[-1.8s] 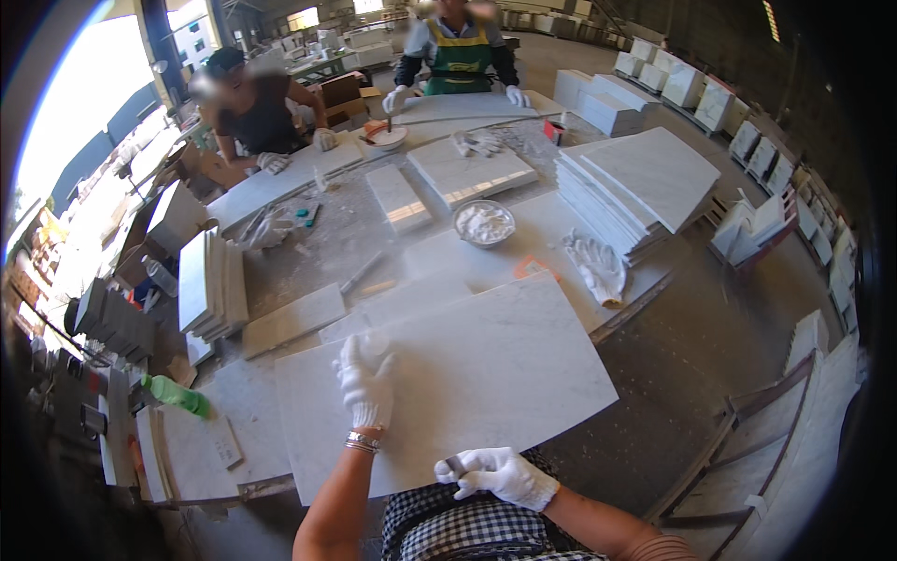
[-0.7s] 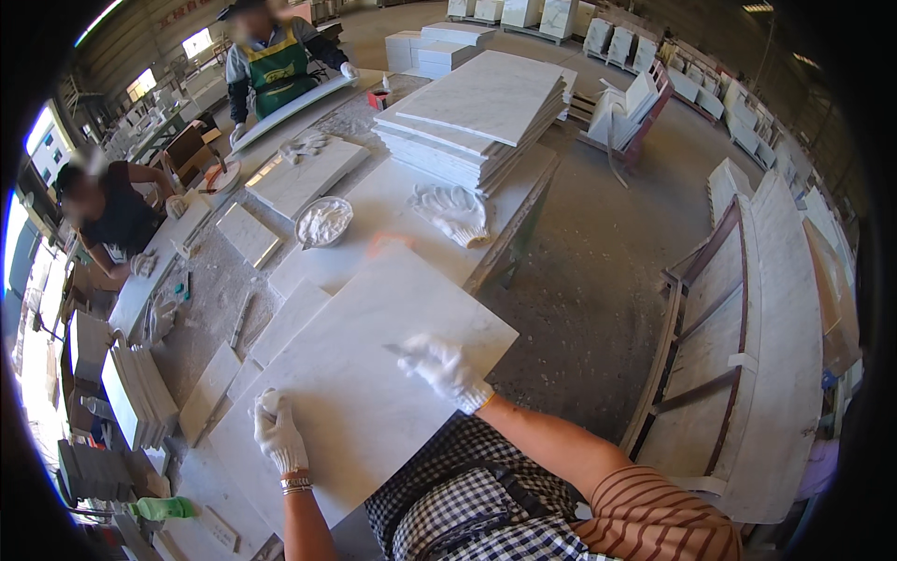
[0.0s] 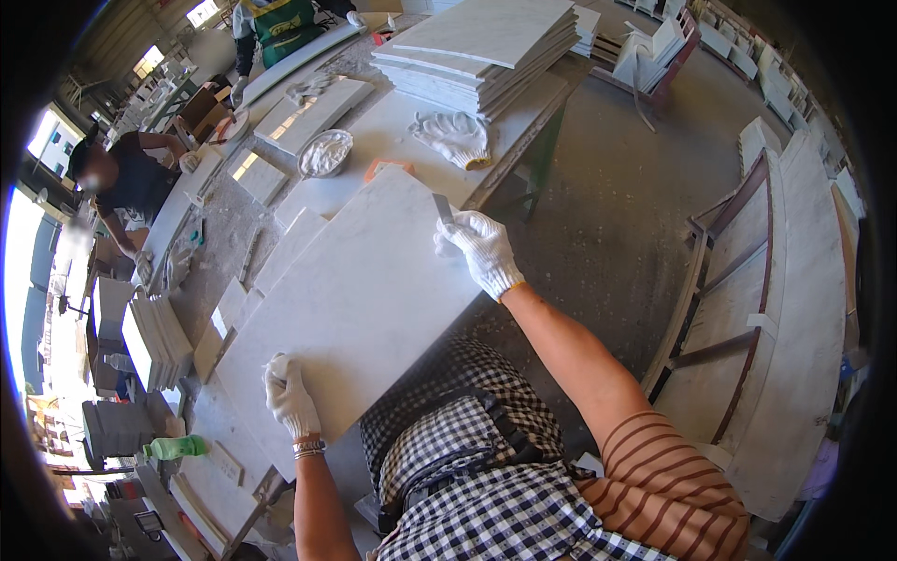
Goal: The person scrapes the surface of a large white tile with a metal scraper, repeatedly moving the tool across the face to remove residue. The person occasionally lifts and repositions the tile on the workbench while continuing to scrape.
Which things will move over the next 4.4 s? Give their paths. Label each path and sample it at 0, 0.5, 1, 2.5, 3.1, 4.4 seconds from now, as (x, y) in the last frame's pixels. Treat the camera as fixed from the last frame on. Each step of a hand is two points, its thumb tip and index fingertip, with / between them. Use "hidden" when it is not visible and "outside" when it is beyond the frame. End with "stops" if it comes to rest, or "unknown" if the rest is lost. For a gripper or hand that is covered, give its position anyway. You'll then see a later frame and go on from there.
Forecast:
large white marble tile: (348, 306) (347, 304) (352, 317) (351, 314) (356, 312) (382, 327)
flat metal scraper blade: (443, 210) (439, 213) (449, 210) (451, 207) (465, 213) (421, 214)
small translucent glue bottle: (279, 369) (279, 370) (291, 381) (301, 373) (300, 378) (262, 363)
left hand: (288, 365)/(284, 362) (290, 365)/(287, 360) (301, 377)/(295, 371) (309, 368)/(305, 365) (312, 377)/(307, 373) (270, 357)/(264, 351)
right hand: (442, 224)/(441, 229) (439, 229)/(438, 229) (449, 229)/(447, 228) (453, 225)/(451, 225) (461, 232)/(458, 230) (425, 218)/(420, 215)

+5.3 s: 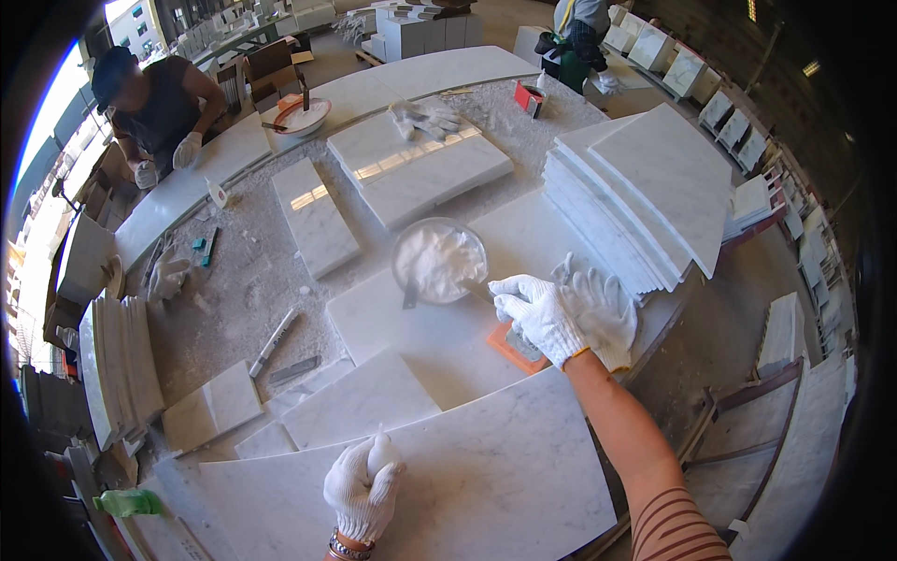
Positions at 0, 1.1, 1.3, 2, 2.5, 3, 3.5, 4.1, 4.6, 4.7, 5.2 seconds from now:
flat metal scraper blade: (481, 290) (573, 461) (576, 452) (563, 459) (559, 463) (554, 463) (557, 462) (566, 462) stops
small translucent glue bottle: (380, 454) (408, 482) (443, 505) (515, 500) (511, 497) (512, 495) (515, 492) (520, 489) (523, 480) stops
left hand: (399, 464)/(376, 442) (414, 487)/(400, 465) (452, 512)/(443, 490) (516, 517)/(499, 496) (518, 513)/(496, 497) (517, 511)/(495, 497) (519, 508)/(496, 497) (525, 501)/(497, 496) (528, 496)/(496, 496) stops
right hand: (497, 299)/(490, 290) (595, 471)/(590, 460) (595, 470)/(595, 458) (568, 496)/(572, 474) (562, 500)/(567, 475) (560, 501)/(564, 479) (560, 504)/(565, 479) (565, 501)/(574, 477) stops

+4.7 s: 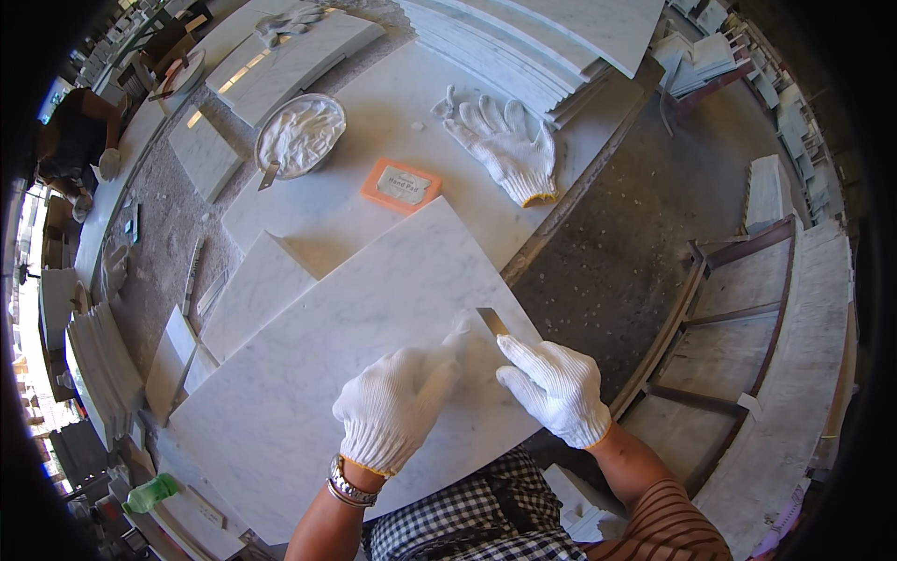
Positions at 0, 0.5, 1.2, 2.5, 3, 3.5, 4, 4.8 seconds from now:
flat metal scraper blade: (492, 321) (493, 321) (481, 280) (341, 213) (344, 291) (340, 304) stops
small translucent glue bottle: (447, 352) (448, 352) (335, 360) (324, 370) (318, 390) (313, 373) (317, 359) (325, 358)
left hand: (453, 370)/(423, 376) (451, 368)/(422, 375) (349, 372)/(332, 344) (338, 375)/(315, 351) (339, 395)/(311, 374) (327, 381)/(306, 363) (324, 375)/(311, 362) (330, 373)/(317, 368)
right hand: (503, 372)/(507, 340) (503, 373)/(507, 339) (498, 329)/(500, 294) (378, 248)/(363, 217) (390, 319)/(363, 292) (372, 337)/(357, 305) (371, 343)/(354, 315) (368, 345)/(351, 314)

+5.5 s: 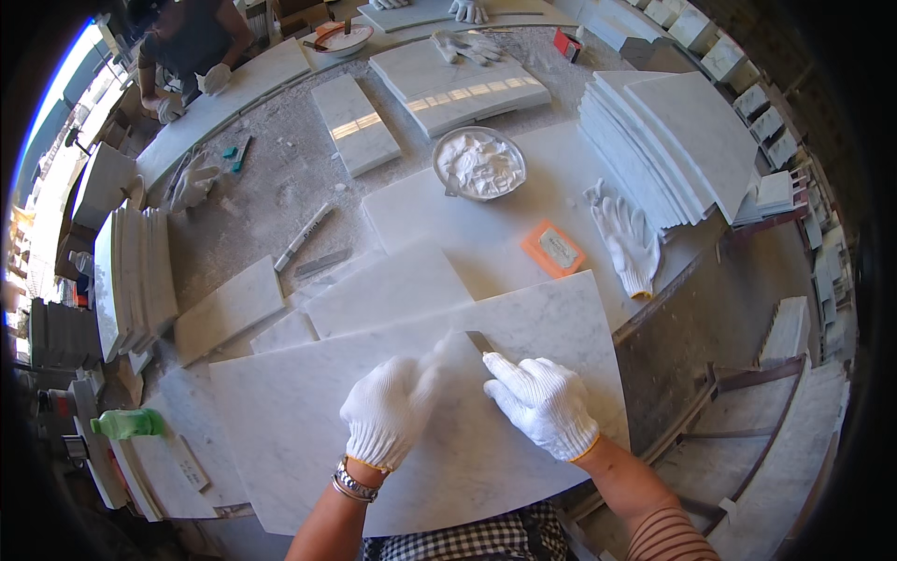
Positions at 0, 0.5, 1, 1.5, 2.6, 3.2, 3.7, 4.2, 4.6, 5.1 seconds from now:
flat metal scraper blade: (481, 344) (483, 344) (484, 343) (484, 343) (506, 203) (396, 377) (355, 393) (346, 409) (344, 412) (342, 405)
small translucent glue bottle: (436, 362) (442, 352) (442, 351) (424, 357) (426, 365) (383, 445) (322, 458) (326, 446) stops
left hand: (438, 372)/(413, 373) (441, 360)/(415, 369) (440, 358)/(413, 369) (420, 368)/(408, 359) (437, 378)/(423, 358) (392, 457)/(381, 436) (328, 466)/(317, 454) (330, 456)/(319, 447) stops
right hand: (494, 387)/(492, 358) (496, 389)/(497, 361) (495, 389)/(498, 361) (496, 388)/(499, 360) (516, 234)/(518, 208) (429, 406)/(412, 381) (386, 425)/(366, 400) (375, 438)/(360, 412) stops

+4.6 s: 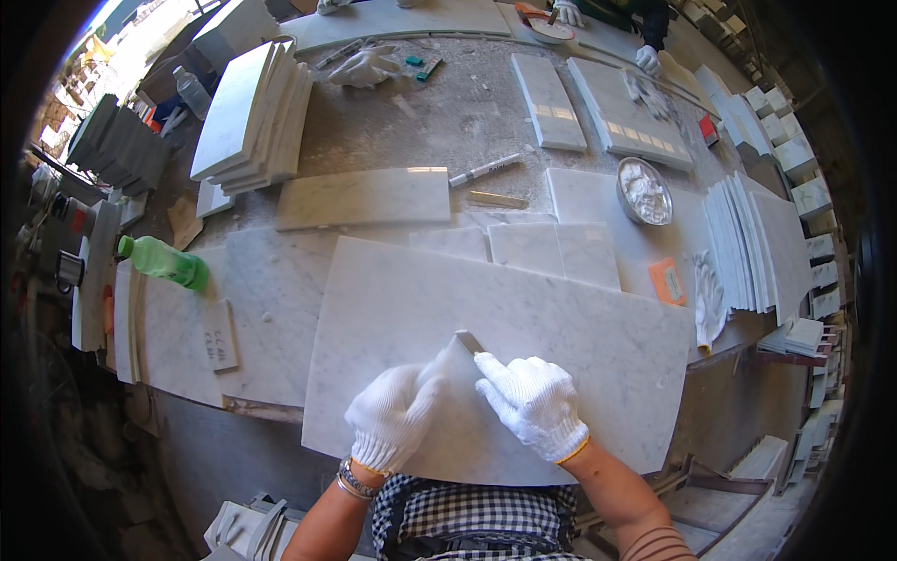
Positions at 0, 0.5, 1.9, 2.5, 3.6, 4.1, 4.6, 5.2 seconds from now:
flat metal scraper blade: (469, 342) (473, 334) (496, 334) (517, 322) (642, 221) (575, 300) (480, 363) (470, 378)
small translucent glue bottle: (436, 369) (438, 366) (438, 357) (410, 359) (394, 367) (406, 376) (404, 403) (415, 407)
left hand: (436, 380)/(421, 367) (436, 377)/(421, 367) (438, 362)/(412, 370) (412, 364)/(404, 361) (397, 368)/(390, 362) (405, 384)/(398, 374) (406, 413)/(396, 401) (415, 415)/(403, 405)
right hand: (486, 385)/(484, 355) (487, 379)/(486, 350) (504, 378)/(508, 351) (527, 361)/(536, 333) (639, 248)/(645, 238) (578, 344)/(590, 315) (500, 398)/(501, 372) (487, 411)/(485, 383)

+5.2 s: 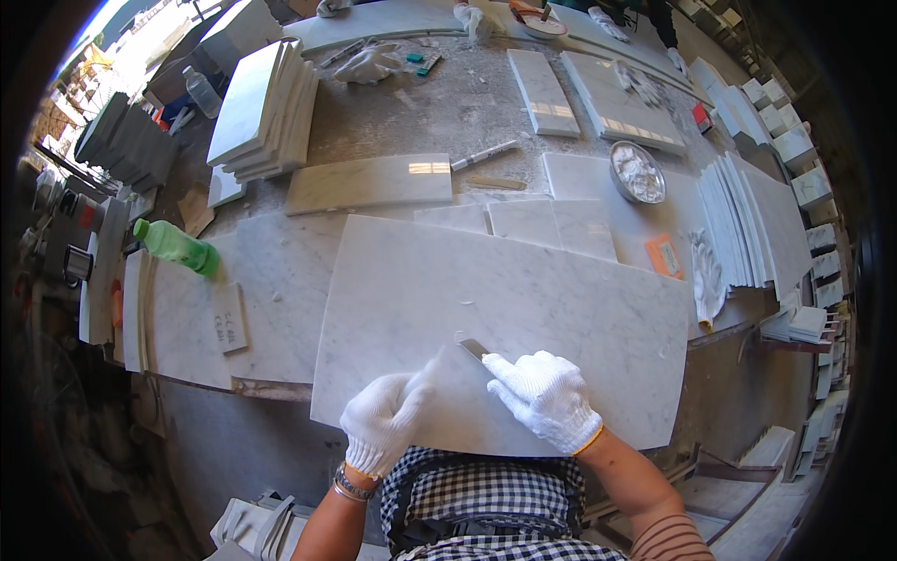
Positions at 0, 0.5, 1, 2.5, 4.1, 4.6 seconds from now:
flat metal scraper blade: (475, 349) (470, 345) (472, 347) (491, 345) (485, 352) (460, 411)
small translucent glue bottle: (422, 380) (426, 376) (428, 375) (443, 365) (269, 318) (269, 318)
left hand: (421, 387)/(410, 379) (426, 388)/(410, 379) (428, 385)/(412, 378) (437, 371)/(416, 377) (288, 332)/(281, 325) (476, 423)/(484, 416)
right hand: (492, 382)/(489, 354) (489, 387)/(488, 361) (491, 386)/(488, 362) (503, 387)/(504, 359) (493, 394)/(493, 368) (482, 450)/(481, 416)

